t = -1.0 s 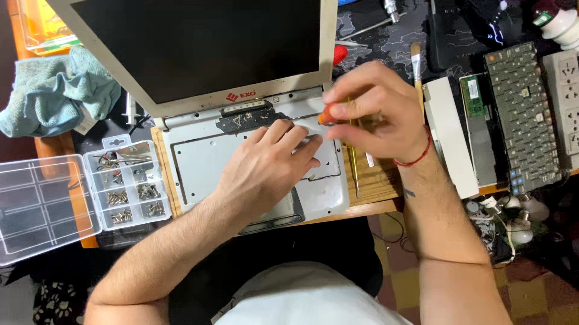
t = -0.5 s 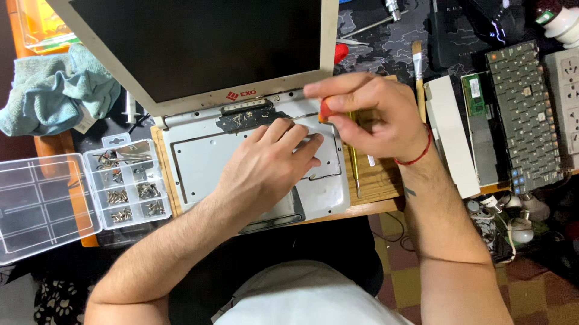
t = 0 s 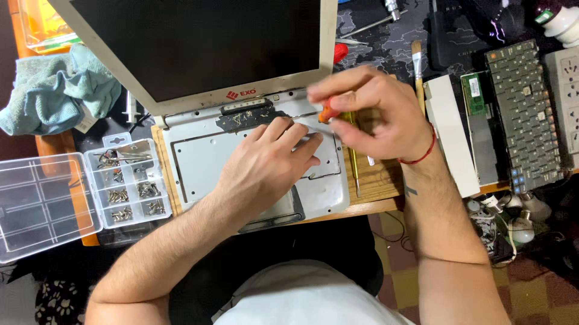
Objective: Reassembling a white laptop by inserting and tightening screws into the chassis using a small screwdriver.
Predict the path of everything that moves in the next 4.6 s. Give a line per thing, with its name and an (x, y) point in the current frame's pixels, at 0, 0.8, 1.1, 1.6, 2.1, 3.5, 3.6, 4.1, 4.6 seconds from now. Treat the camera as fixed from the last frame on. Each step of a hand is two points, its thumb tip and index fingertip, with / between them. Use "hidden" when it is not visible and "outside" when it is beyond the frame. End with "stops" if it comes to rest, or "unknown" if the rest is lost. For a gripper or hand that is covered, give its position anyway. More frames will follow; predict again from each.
red and orange screwdriver: (327, 112) (327, 113) (326, 114) (323, 114) (323, 114) (336, 94) (335, 95) (338, 94) (345, 99)
left hand: (318, 161)/(314, 136) (318, 161)/(314, 138) (318, 163)/(311, 142) (317, 160)/(309, 144) (316, 158)/(308, 143) (282, 187)/(278, 167) (270, 189)/(272, 164) (240, 179)/(237, 167) (230, 176)/(231, 169)
right hand: (329, 121)/(335, 106) (325, 128)/(341, 108) (323, 122)/(329, 117) (316, 130)/(331, 116) (321, 117)/(328, 107) (330, 108)/(353, 71) (329, 110)/(351, 73) (330, 109)/(349, 71) (345, 112)/(361, 73)

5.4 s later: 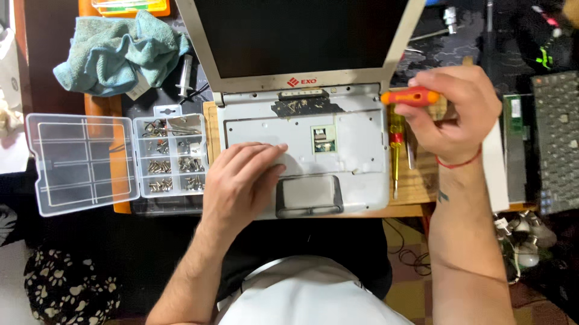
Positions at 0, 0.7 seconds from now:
red and orange screwdriver: (407, 97) (452, 131)
left hand: (281, 165)/(284, 147) (284, 190)/(286, 178)
right hand: (395, 108)/(422, 79) (458, 144)/(483, 147)

